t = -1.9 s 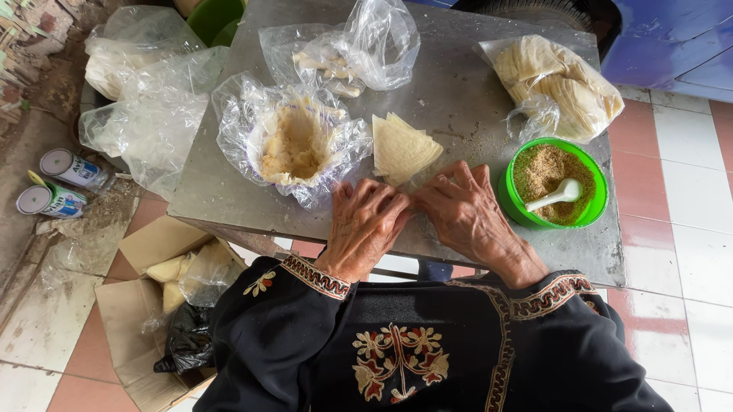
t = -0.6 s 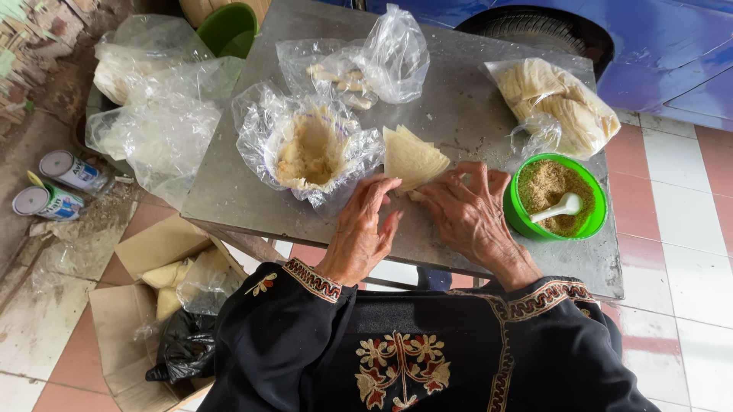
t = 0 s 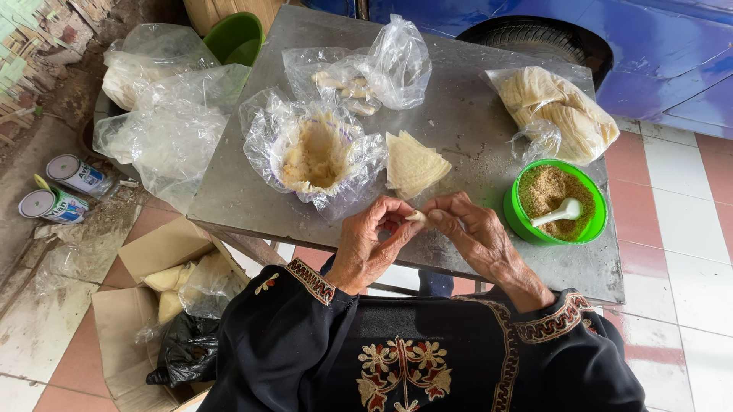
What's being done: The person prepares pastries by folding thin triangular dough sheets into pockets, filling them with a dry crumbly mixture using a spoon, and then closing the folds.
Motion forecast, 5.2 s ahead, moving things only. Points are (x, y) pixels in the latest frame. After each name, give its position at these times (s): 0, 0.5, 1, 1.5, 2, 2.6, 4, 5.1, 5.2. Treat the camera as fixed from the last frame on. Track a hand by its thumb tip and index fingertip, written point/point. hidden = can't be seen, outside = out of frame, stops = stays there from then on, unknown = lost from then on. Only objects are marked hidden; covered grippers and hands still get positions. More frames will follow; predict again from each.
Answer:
small rolled pastry: (417, 215) (417, 211) (480, 86) hidden hidden hidden hidden hidden hidden
left hand: (419, 227)/(411, 212) (416, 221)/(414, 206) (418, 215)/(402, 188) (382, 198)/(389, 187) (390, 199)/(392, 186) (405, 212)/(396, 170) (417, 221)/(406, 186) (419, 222)/(412, 176) (418, 223)/(410, 184)
right hand: (429, 222)/(424, 212) (421, 230)/(425, 210) (478, 86)/(479, 96) (423, 179)/(418, 165) (417, 170)/(418, 166) (415, 179)/(415, 170) (426, 170)/(428, 167) (429, 165)/(425, 158) (427, 168)/(425, 165)

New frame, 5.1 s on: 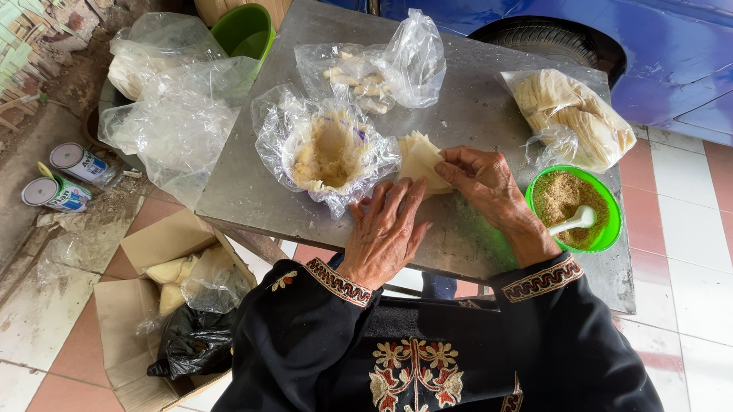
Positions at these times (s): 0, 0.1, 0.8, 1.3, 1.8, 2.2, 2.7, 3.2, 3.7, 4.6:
thin triangular dough sheet: (424, 164) (424, 164) (418, 162) (473, 137) (442, 199) (434, 209) (435, 220) (458, 194) (489, 225) (460, 251)
thin triangular dough sheet: hidden hidden hidden (474, 138) (445, 202) (435, 211) (433, 221) (411, 192) (419, 209) (414, 227)
left hand: (427, 228)/(422, 181) (425, 229)/(419, 188) (423, 223)/(416, 186) (428, 218)/(416, 179) (410, 210)/(428, 203) (416, 210)/(420, 194) (414, 216)/(422, 207) (373, 187)/(386, 190) (380, 191)/(398, 186) (408, 209)/(410, 201)
right hand: (439, 169)/(435, 162) (436, 173)/(435, 168) (425, 187)/(425, 171) (496, 149)/(485, 153) (462, 192)/(445, 196) (436, 210)/(437, 195) (434, 216)/(430, 203) (480, 192)/(463, 189) (509, 214)/(486, 202) (447, 231)/(441, 211)

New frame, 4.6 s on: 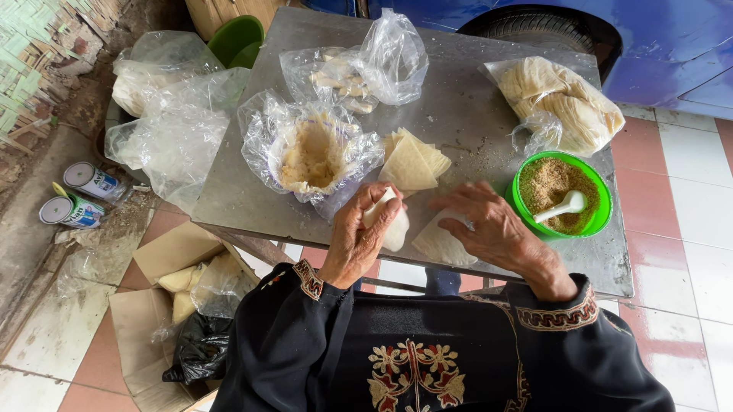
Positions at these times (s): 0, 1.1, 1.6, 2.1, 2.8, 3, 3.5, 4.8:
thin triangular dough sheet: (441, 241) (378, 266) stops
thin triangular dough sheet: (389, 220) (292, 188) stops
plastic-lined purple bowl of paste: (309, 154) (309, 154) (306, 154) (327, 169) (336, 188) (328, 187) (318, 178) (329, 167)
left hand: (396, 205)/(398, 198) (308, 190)/(273, 187) (295, 181)/(245, 157) (303, 197)/(263, 148) (274, 170)/(284, 160) (270, 173)/(281, 162) (235, 182)/(241, 170) (272, 174)/(293, 147)
right hand: (438, 225)/(430, 205) (376, 183)/(349, 168) (351, 191)/(321, 185) (362, 196)/(360, 125) (367, 218)/(353, 156) (355, 232)/(351, 158) (378, 187)/(379, 190) (367, 231)/(348, 198)

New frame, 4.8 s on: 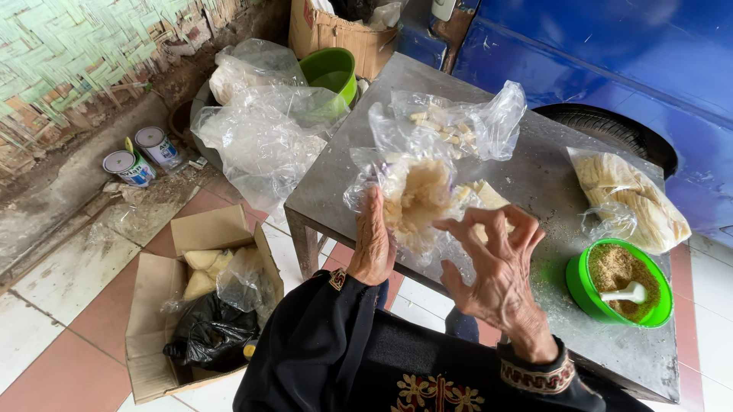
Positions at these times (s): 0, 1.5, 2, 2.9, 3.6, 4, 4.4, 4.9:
thin triangular dough sheet: (512, 292) (512, 292) (512, 292) (523, 284) (524, 275) (514, 279) stops
plastic-lined purple bowl of paste: (416, 197) (423, 203) (434, 203) (412, 173) stops
left hand: (369, 188)/(382, 171) (384, 183)/(390, 179) (405, 190)/(394, 165) (477, 267)/(474, 249) (493, 302)/(496, 282) stops
right hand: (448, 263)/(442, 228) (430, 266)/(434, 250) (436, 273)/(437, 256) (536, 290)/(532, 263) (547, 284)/(535, 252) (547, 287)/(523, 252) (547, 301)/(542, 284) (613, 286)/(622, 264)

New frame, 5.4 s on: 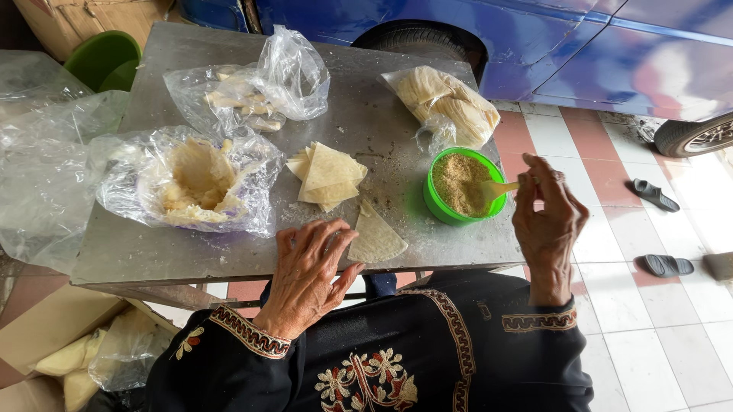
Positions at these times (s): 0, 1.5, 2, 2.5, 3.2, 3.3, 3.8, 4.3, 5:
thin triangular dough sheet: (374, 237) (374, 237) (374, 237) (374, 237) (368, 228) (365, 229) (364, 226) stops
white plastic spoon: (493, 190) (381, 236) (464, 203) (459, 208) stops
left hand: (361, 268)/(353, 233) (352, 261)/(347, 246) (354, 263)/(348, 244) (353, 260)/(346, 241) (365, 263)/(362, 243) (366, 263)/(362, 244) (355, 263)/(362, 243) (362, 261)/(361, 252) (360, 252)/(362, 239)
right hand: (525, 174)/(527, 158) (409, 239)/(404, 237) (460, 208)/(461, 191) (422, 260)/(408, 238) (386, 251)/(379, 223) (381, 253)/(375, 227) (379, 253)/(373, 224) (378, 257)/(367, 226) (374, 256)/(367, 224)

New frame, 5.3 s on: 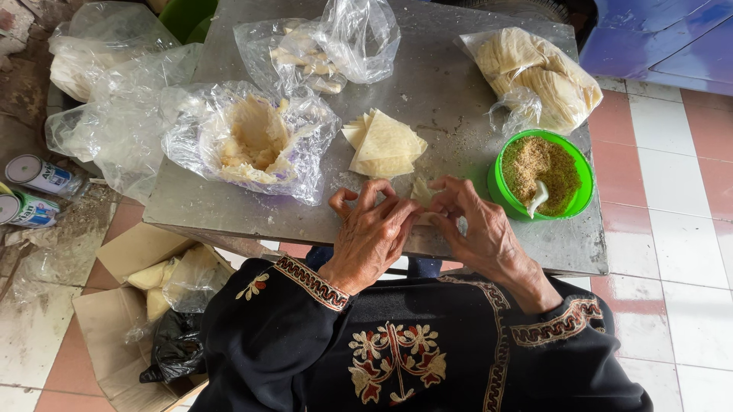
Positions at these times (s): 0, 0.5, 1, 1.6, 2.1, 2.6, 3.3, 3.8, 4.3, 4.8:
left hand: (411, 222)/(415, 207) (414, 224)/(417, 215) (412, 220)/(415, 209) (407, 224)/(413, 210) (412, 220)/(417, 210) (415, 217)/(418, 208) (408, 213)/(411, 207) (410, 214)/(415, 201) (406, 211)/(412, 204) (402, 209)/(412, 198)
right hand: (432, 218)/(436, 183) (429, 211)/(441, 177) (422, 211)/(447, 161) (428, 217)/(434, 203) (430, 214)/(432, 200) (425, 208)/(439, 185) (428, 214)/(434, 196) (431, 215)/(433, 195) (426, 202)/(437, 182) (431, 200)/(429, 194)

